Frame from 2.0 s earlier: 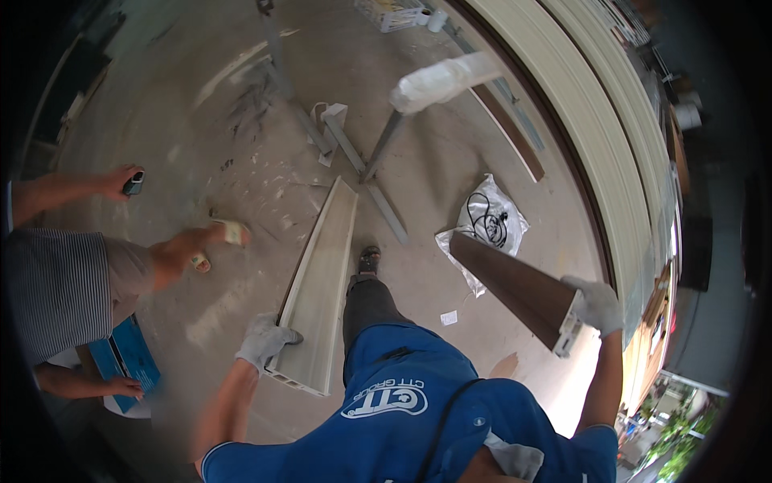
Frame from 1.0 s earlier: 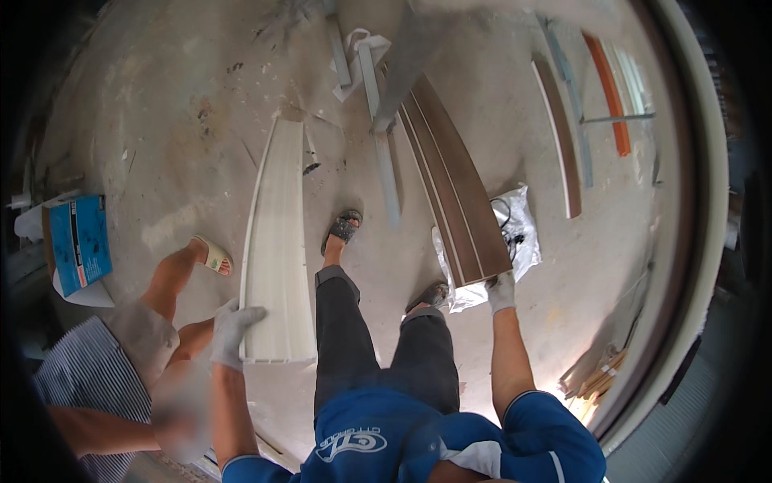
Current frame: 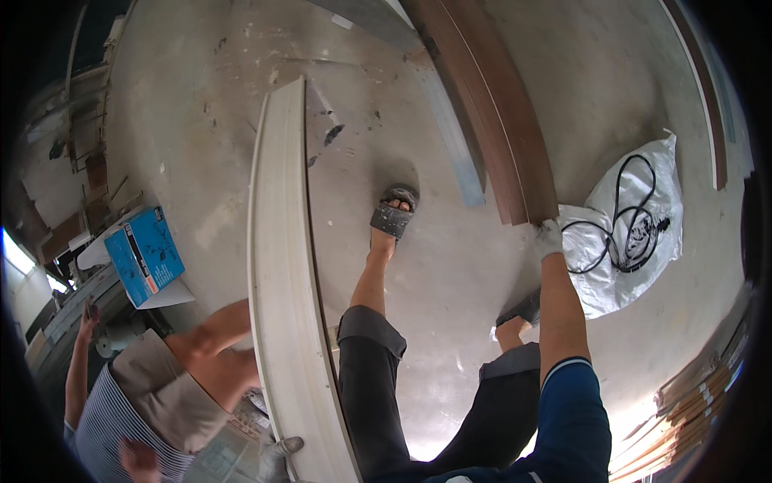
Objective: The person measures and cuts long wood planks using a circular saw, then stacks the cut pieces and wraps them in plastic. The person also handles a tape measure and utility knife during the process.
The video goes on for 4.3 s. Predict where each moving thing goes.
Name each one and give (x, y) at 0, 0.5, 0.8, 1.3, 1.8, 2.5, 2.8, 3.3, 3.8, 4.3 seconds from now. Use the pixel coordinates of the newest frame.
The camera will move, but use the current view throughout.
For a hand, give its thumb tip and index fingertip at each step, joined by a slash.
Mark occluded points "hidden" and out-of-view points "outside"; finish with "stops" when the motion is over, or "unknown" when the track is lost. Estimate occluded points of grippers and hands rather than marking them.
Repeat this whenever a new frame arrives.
brown plank with cream underside: (283, 278) (296, 311) (334, 286) (444, 301) (547, 308) (521, 106) (515, 104) (509, 101) (498, 57) (498, 57)
nested bunch of brown planks: (492, 103) (475, 72) stops
left hand: (299, 437)/(293, 416) (368, 432)/(341, 406) (391, 408)/(381, 387) (413, 287)/(434, 267) (541, 400)/(555, 370) (495, 65)/(478, 68) (488, 63)/(468, 64) (480, 104)/(473, 104) (375, 212)/(373, 206) (313, 354)/(310, 347)
right hand: (542, 215)/(544, 204) (457, 299)/(444, 279) (412, 320)/(416, 300) (531, 401)/(522, 387) outside/(567, 479) (566, 198)/(575, 202) (561, 174)/(570, 179) (554, 170)/(563, 177) (554, 249)/(559, 247) (514, 420)/(516, 408)

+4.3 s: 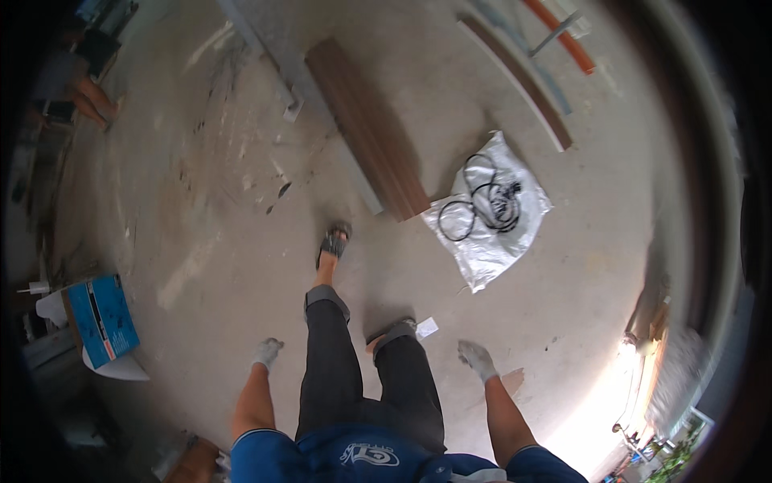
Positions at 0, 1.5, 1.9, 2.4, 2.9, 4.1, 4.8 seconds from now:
left hand: (283, 340)/(279, 339) (574, 337)/(570, 325) (658, 257)/(656, 251) (676, 261)/(670, 256) (690, 212)/(690, 213) (706, 173)/(702, 172) (701, 148)/(694, 145)
right hand: (461, 345)/(461, 344) (626, 387)/(620, 389) (623, 383)/(617, 384) (671, 333)/(667, 335) (699, 286)/(696, 286) (710, 243)/(709, 245) (717, 201)/(715, 202)

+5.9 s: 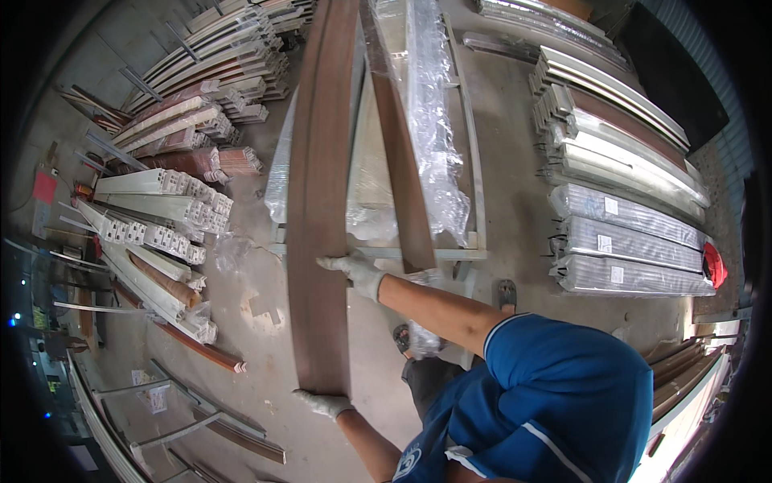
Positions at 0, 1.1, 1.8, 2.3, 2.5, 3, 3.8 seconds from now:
long brown grooved plank: (320, 205) (517, 219) (480, 197) (478, 201) (481, 200) (460, 158) (460, 158)
loose clear plastic wrap: (437, 163) (437, 163) (437, 163) (437, 163) (437, 163) (437, 163) (533, 50)
left hand: (293, 391)/(302, 378) (474, 368)/(481, 368) (475, 296)/(479, 305) (459, 268)/(459, 278) (456, 270)/(458, 278) (450, 205)/(428, 207) (462, 139)/(430, 141)
right hand: (319, 261)/(318, 253) (543, 178)/(536, 182) (490, 152)/(485, 159) (474, 154)/(477, 161) (473, 161)/(480, 156) (427, 152)/(429, 153) (533, 30)/(526, 28)

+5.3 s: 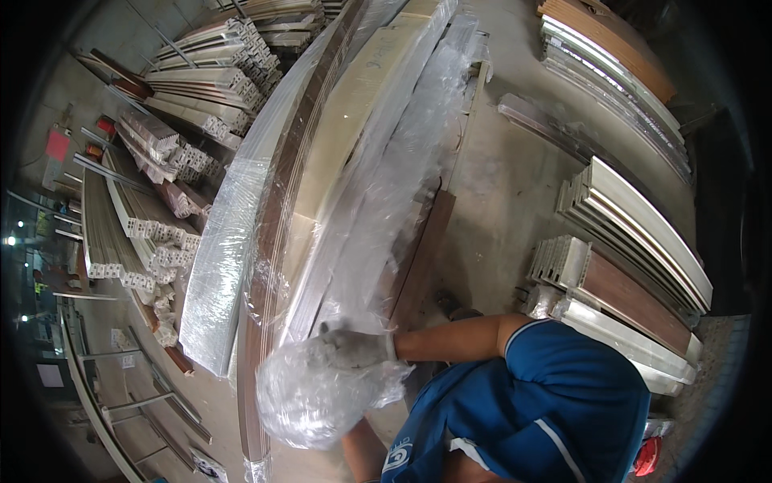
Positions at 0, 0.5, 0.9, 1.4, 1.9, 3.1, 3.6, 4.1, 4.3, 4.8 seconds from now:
loose clear plastic wrap: (326, 386) (262, 423) (344, 342) (335, 443) outside outside (164, 392) (113, 456) (125, 480) hidden
left hand: (336, 365)/(334, 356) (321, 393)/(311, 383) (336, 431)/(321, 416) outside outside outside outside outside outside outside
right hand: (319, 378)/(298, 350) (437, 364)/(379, 344) (335, 373)/(328, 373) (328, 470)/(311, 473) outside outside (168, 443)/(166, 436) outside unknown

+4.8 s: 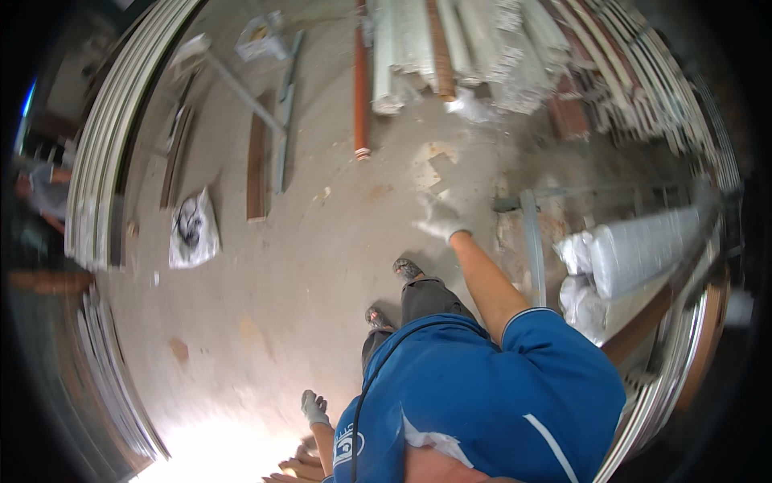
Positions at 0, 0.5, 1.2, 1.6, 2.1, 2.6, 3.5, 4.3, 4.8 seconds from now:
blue utility knife: hidden outside outside outside outside outside outside (558, 477) (577, 458)
left hand: (310, 387)/(306, 385) (410, 410)/(409, 406) (463, 446)/(463, 440) (462, 443)/(464, 433) (444, 466)/(445, 459) (451, 463)/(452, 455) (492, 454)/(491, 448) (589, 440)/(590, 434) unknown
right hand: (411, 222)/(418, 191) (396, 298)/(387, 288) outside outside outside outside outside (554, 479)/(552, 477) (575, 458)/(574, 458)

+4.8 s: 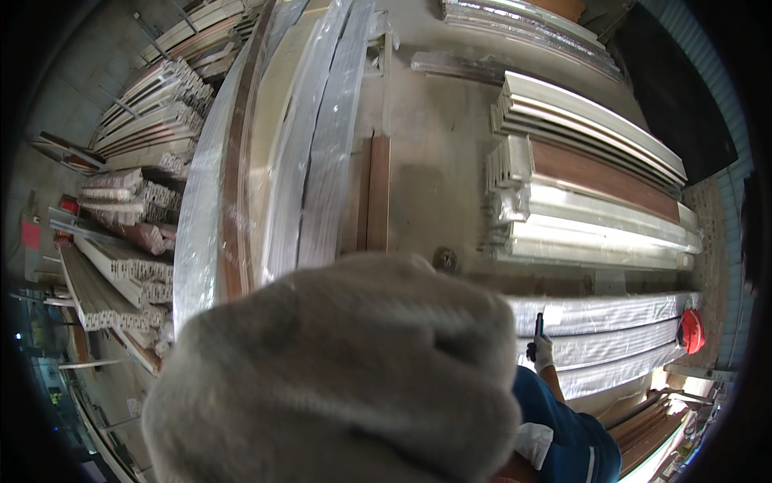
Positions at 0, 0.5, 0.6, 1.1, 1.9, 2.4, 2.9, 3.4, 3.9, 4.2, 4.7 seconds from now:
blue utility knife: (539, 330) (533, 127) (525, 102) (494, 36) outside (457, 0) outside outside outside outside hidden
right hand: (536, 334)/(535, 335) (533, 134)/(532, 134) (525, 107)/(524, 108) (510, 114)/(509, 118) outside (457, 2)/(458, 2) outside outside outside outside outside

